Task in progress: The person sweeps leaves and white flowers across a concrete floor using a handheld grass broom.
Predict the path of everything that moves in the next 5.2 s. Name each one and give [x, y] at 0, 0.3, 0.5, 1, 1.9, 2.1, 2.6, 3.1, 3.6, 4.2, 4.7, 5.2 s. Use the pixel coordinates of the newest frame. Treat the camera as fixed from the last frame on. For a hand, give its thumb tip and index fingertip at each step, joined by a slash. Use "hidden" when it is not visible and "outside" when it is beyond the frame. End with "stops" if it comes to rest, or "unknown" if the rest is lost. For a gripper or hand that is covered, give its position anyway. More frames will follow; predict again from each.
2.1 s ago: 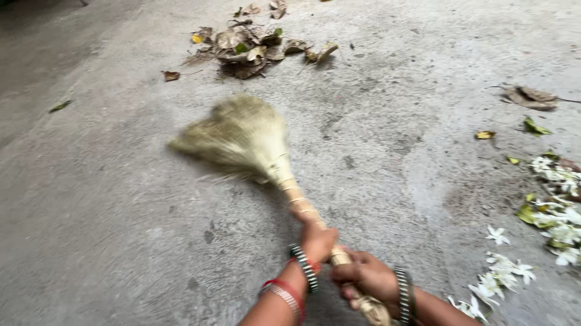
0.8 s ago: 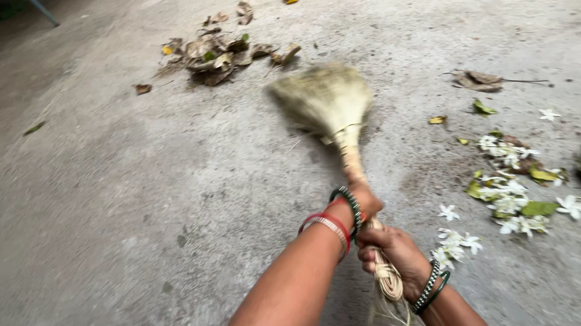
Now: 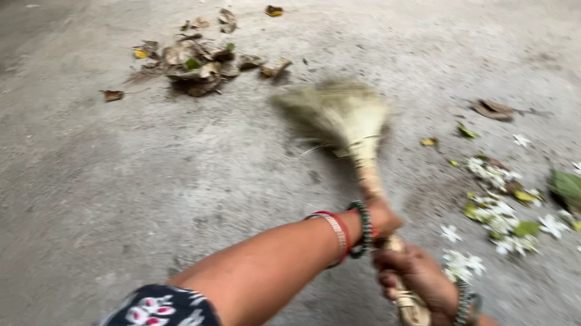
grass hand broom: [361, 148] [283, 111] [113, 128] [86, 174] [28, 150] [44, 154] [245, 116] [106, 150] [258, 133] [82, 145] [187, 123] outside
pile of dry leaves: [197, 65] [197, 65] [197, 65] [197, 65] [197, 65] [197, 65] [238, 52] [207, 57] [233, 55] [186, 54] stops
left hand: [393, 218]/[354, 183] [323, 189]/[285, 154] [177, 203]/[155, 173] [157, 214]/[155, 208] [90, 189]/[75, 181] [106, 187]/[90, 181] [265, 170]/[251, 149] [151, 198]/[131, 187] [287, 194]/[283, 186] [137, 189]/[116, 183] [217, 173]/[202, 152] [45, 220]/[17, 211]
right hand: [375, 252]/[379, 257] [286, 228]/[294, 218] [155, 254]/[168, 224] [125, 245]/[128, 239] [71, 228]/[80, 224] [85, 214]/[90, 214] [225, 188]/[228, 188] [124, 236]/[133, 229] [245, 215]/[249, 216] [107, 225]/[113, 214] [176, 198]/[184, 201] [20, 261]/[31, 254]

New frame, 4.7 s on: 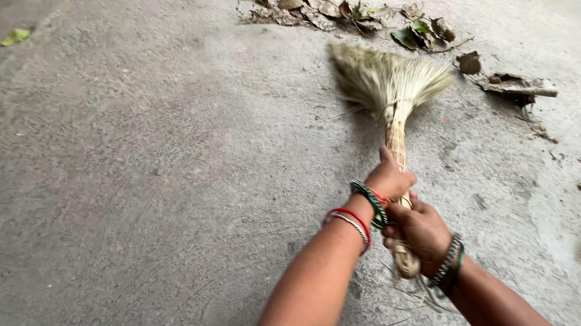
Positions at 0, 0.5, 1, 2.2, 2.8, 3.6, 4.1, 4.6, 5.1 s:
grass hand broom: [396, 116] [162, 127] [283, 97] [225, 81] [342, 42] [346, 58] [310, 42] [316, 50] [368, 35]
pile of dry leaves: [418, 30] [418, 30] [418, 30] [418, 30] outside outside outside outside outside
left hand: [409, 179]/[374, 145] [229, 197]/[183, 176] [318, 159]/[292, 144] [269, 117]/[255, 116] [339, 117]/[330, 106] [367, 110]/[359, 111] [330, 124]/[315, 117] [351, 91]/[350, 95] [341, 98]/[348, 111]
right hand: [388, 205]/[388, 209] [231, 251]/[226, 240] [319, 184]/[319, 187] [284, 145]/[286, 148] [331, 136]/[327, 130] [365, 118]/[355, 121] [326, 146]/[317, 135] [347, 101]/[338, 107] [346, 126]/[346, 118]

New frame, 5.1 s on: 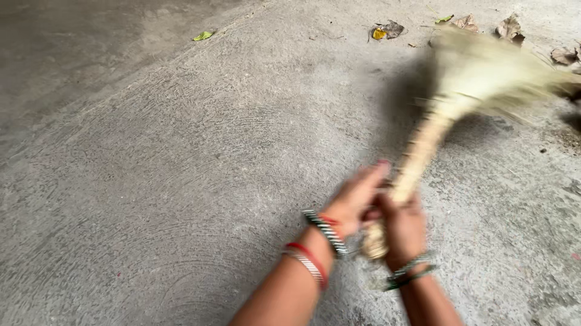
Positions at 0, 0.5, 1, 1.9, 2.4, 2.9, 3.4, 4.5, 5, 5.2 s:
grass hand broom: [445, 109] [334, 98] outside outside [444, 107] [379, 34] [203, 35] [248, 46] [429, 86] [448, 78]
pile of dry leaves: [565, 68] [563, 64] outside outside outside outside outside outside outside outside
left hand: [384, 164]/[390, 181] [364, 144]/[364, 149] [532, 148]/[516, 162] [511, 142]/[494, 150] [452, 192]/[447, 193] [344, 118]/[348, 117] [220, 74]/[222, 79] [267, 94]/[259, 94] [404, 148]/[406, 143] [396, 139]/[407, 129]
right hand: [379, 195]/[387, 186] [356, 149]/[346, 159] [504, 144]/[489, 153] [502, 131]/[503, 126] [434, 190]/[430, 175] [329, 128]/[342, 112] [212, 83]/[214, 78] [258, 104]/[266, 96] [383, 152]/[392, 149] [372, 158]/[393, 152]

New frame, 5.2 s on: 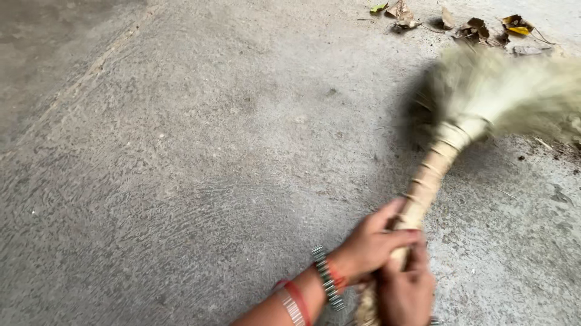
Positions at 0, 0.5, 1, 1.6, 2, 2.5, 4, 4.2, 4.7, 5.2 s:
grass hand broom: [456, 134] [220, 105] [470, 113] [431, 119] [461, 151] [563, 171] [414, 111] [503, 132] outside [576, 321]
pile of dry leaves: [517, 38] outside outside outside outside outside outside outside outside outside
left hand: [417, 232]/[417, 203] [268, 161]/[261, 152] [465, 193]/[454, 178] [432, 233]/[405, 197] [465, 256]/[436, 214] [531, 292]/[512, 244] [425, 171]/[423, 180] [536, 210]/[511, 214] outside outside
right hand: [385, 250]/[402, 227] [267, 189]/[268, 163] [458, 193]/[451, 179] [404, 260]/[409, 226] [458, 273]/[450, 253] [469, 301]/[490, 284] [429, 195]/[416, 181] [507, 217]/[494, 211] outside outside

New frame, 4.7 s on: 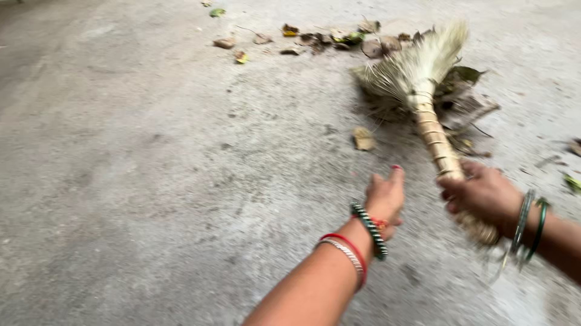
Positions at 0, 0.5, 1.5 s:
grass hand broom: [421, 101] [315, 210] [364, 192]
pile of dry leaves: [445, 86] [469, 88] [469, 88]
left hand: [400, 167]/[380, 176] [375, 244]/[368, 246] [435, 263]/[402, 251]
right hand: [441, 181]/[444, 174] [431, 313]/[409, 281] [456, 324]/[438, 290]

